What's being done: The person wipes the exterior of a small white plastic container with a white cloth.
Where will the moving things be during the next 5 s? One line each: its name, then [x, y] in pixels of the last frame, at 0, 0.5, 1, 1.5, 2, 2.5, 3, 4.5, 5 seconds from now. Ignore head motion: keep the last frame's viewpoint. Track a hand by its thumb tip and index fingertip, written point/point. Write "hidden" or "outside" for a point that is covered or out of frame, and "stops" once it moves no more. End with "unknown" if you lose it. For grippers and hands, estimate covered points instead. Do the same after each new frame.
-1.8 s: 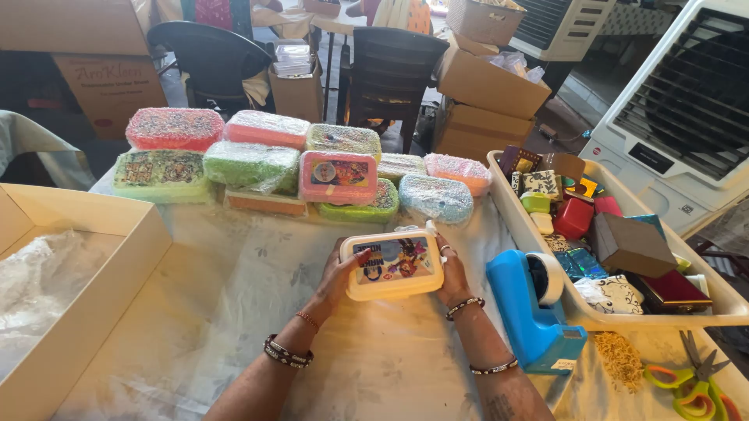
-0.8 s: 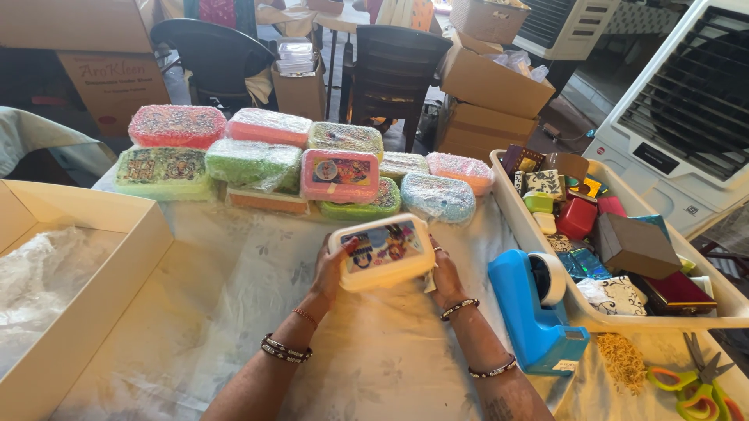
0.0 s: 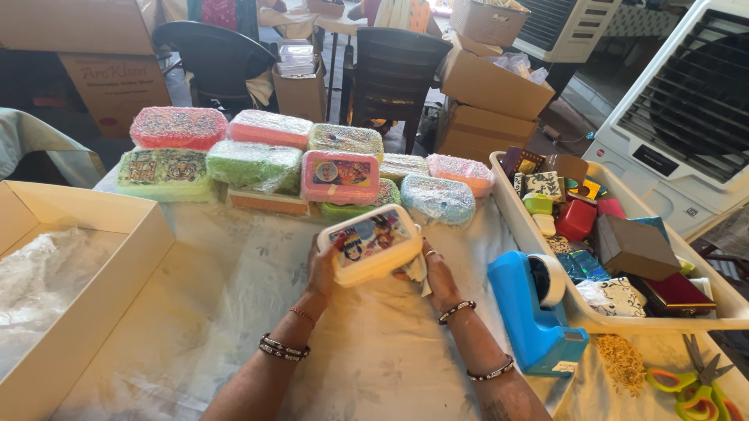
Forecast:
white plastic lunch box with cartoon lid: [370, 244] [389, 259] [371, 245] [378, 250] [387, 257] [365, 240] [385, 253] [375, 243] [364, 230]
white wiping cloth: [415, 270] [432, 286] [415, 272] [423, 281] [430, 286] [409, 271] [428, 281] [410, 274] [401, 283]
left hand: [341, 237]/[339, 231] [361, 246]/[360, 240] [342, 238]/[341, 233] [349, 238]/[347, 233] [358, 246]/[357, 239] [337, 234]/[336, 231] [355, 241]/[354, 236] [352, 245]/[365, 237] [359, 248]/[341, 221]
right hand: [427, 239]/[405, 239] [437, 236]/[416, 235] [425, 240]/[400, 241] [431, 237]/[408, 238] [438, 237]/[416, 233] [417, 239]/[394, 240] [436, 239]/[417, 238] [417, 241]/[394, 243] [402, 249]/[384, 242]

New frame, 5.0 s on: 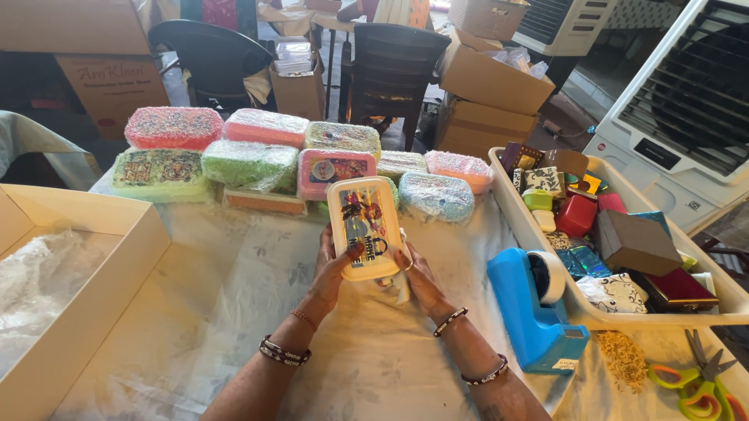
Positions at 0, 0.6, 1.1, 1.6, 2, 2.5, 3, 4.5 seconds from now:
white plastic lunch box with cartoon lid: [364, 228] [394, 250] [393, 265] [391, 263] [393, 262] [376, 246] [392, 259] [391, 257]
white wiping cloth: [401, 281] [433, 228] [442, 230] [383, 232] [421, 233] [425, 256] [434, 230] [433, 231]
left hand: [360, 246]/[341, 219] [352, 239]/[356, 228] [362, 245]/[353, 222] [366, 256]/[364, 235] [371, 254]/[365, 236] [346, 241]/[341, 224] [369, 258]/[363, 227] [382, 264]/[366, 224]
right hand: [403, 247]/[385, 240] [432, 235]/[428, 227] [436, 234]/[436, 230] [372, 266]/[370, 237] [432, 231]/[424, 227] [434, 236]/[421, 230] [445, 229]/[424, 228] [430, 230]/[426, 228]

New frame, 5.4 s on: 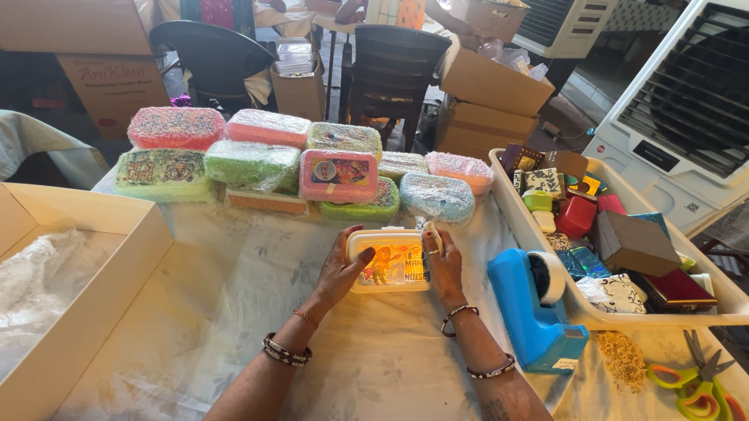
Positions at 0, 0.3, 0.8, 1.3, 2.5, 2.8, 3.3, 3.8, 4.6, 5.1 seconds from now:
white plastic lunch box with cartoon lid: [390, 260] [391, 258] [392, 258] [387, 260] [419, 260] [392, 263] [396, 259] [367, 245] [367, 245] [371, 259]
white wiping cloth: [431, 233] [431, 231] [431, 231] [420, 223] [363, 243] [418, 219] [432, 226] [409, 267] [409, 260] [403, 256]
left hand: [372, 250]/[363, 228] [384, 272]/[366, 227] [383, 267]/[364, 228] [388, 272]/[369, 229] [374, 291]/[373, 271] [396, 276]/[375, 233] [384, 262]/[370, 235] [344, 239]/[334, 226] [342, 239]/[334, 224] [365, 246]/[334, 218]
right hand: [427, 233]/[424, 230] [428, 231]/[426, 229] [429, 232]/[426, 230] [410, 251]/[418, 230] [361, 284]/[352, 257] [408, 242]/[407, 224] [440, 229]/[428, 228] [416, 236]/[408, 233] [420, 234]/[407, 232] [420, 241]/[415, 231]

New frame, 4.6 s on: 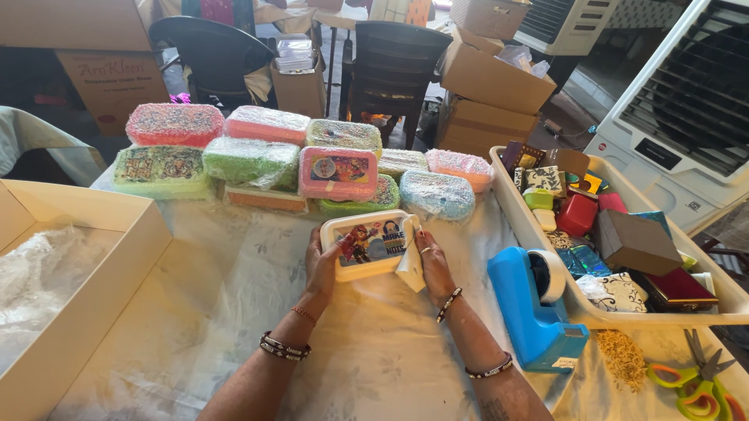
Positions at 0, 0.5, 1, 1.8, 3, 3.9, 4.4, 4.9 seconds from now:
white plastic lunch box with cartoon lid: [367, 244] [371, 258] [366, 255] [366, 255] [366, 255] [366, 255] [366, 255] [376, 260]
white wiping cloth: [410, 260] [403, 255] [404, 283] [403, 300] [401, 299] [401, 300] [401, 290] [414, 259]
left hand: [342, 238]/[334, 222] [365, 245]/[334, 217] [402, 278]/[412, 258] [403, 287]/[419, 271] [397, 282]/[405, 269] [400, 285]/[407, 270] [401, 279]/[399, 247] [361, 248]/[335, 228]
right hand: [421, 233]/[407, 231] [420, 241]/[415, 231] [415, 245]/[398, 249] [398, 263]/[393, 251] [398, 267]/[391, 254] [399, 265]/[389, 251] [403, 254]/[397, 247] [420, 239]/[418, 239]

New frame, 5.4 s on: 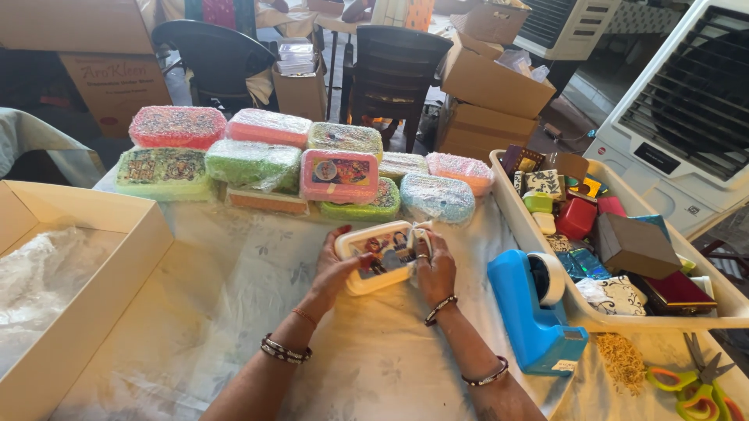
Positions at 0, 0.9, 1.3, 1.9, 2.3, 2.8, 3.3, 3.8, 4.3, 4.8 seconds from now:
white plastic lunch box with cartoon lid: [378, 256] [396, 261] [395, 266] [366, 242] [391, 265] [388, 251] [375, 244] [369, 239] [380, 265] [385, 263]
white wiping cloth: [419, 237] [433, 228] [422, 228] [413, 268] [421, 228] [428, 264] [411, 272] [416, 251] [409, 222] [418, 214]
left hand: [368, 255]/[351, 227] [390, 274]/[373, 236] [378, 265]/[371, 241] [341, 238]/[333, 224] [365, 252]/[362, 239] [366, 247]/[354, 241] [369, 250]/[351, 231] [337, 231]/[322, 221] [380, 264]/[367, 234] [382, 265]/[368, 238]
right hand: [422, 240]/[423, 230] [436, 234]/[431, 228] [436, 233]/[425, 229] [419, 238]/[406, 234] [444, 227]/[413, 225] [444, 227]/[419, 223] [416, 240]/[394, 236] [415, 248]/[417, 228] [402, 252]/[407, 229] [405, 242]/[403, 223]

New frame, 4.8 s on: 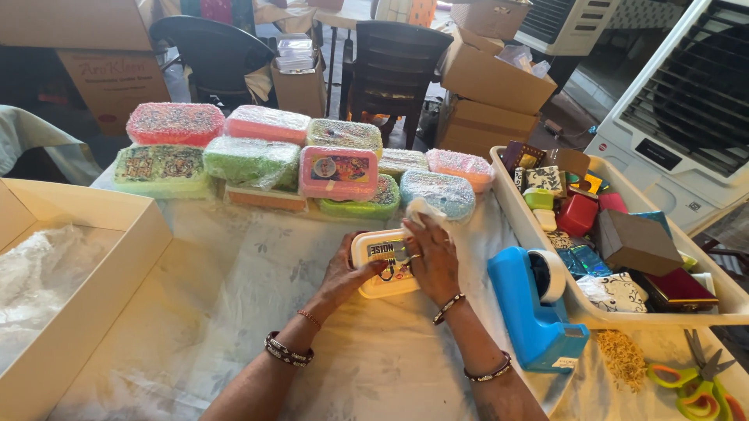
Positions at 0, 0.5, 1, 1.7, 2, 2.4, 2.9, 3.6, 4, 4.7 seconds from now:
white plastic lunch box with cartoon lid: [387, 262] [384, 256] [387, 257] [382, 246] [392, 264] [366, 235] [369, 240] [406, 258] [392, 256] [387, 255]
white wiping cloth: [421, 213] [422, 229] [419, 223] [422, 260] [426, 233] [403, 258] [415, 238] [362, 238] [425, 222] [426, 244]
left hand: [384, 263]/[371, 237] [367, 248]/[354, 226] [362, 245]/[358, 233] [351, 239]/[349, 237] [381, 259]/[382, 246] [351, 235]/[339, 219] [347, 234]/[319, 214] [361, 248]/[357, 232] [376, 255]/[363, 230] [366, 249]/[356, 230]
right hand: [408, 241]/[406, 221] [427, 232]/[419, 226] [438, 227]/[417, 226] [431, 228]/[416, 226] [438, 227]/[415, 229] [412, 238]/[395, 232] [408, 240]/[410, 226] [354, 285]/[352, 249] [430, 229]/[427, 224] [436, 227]/[417, 227]

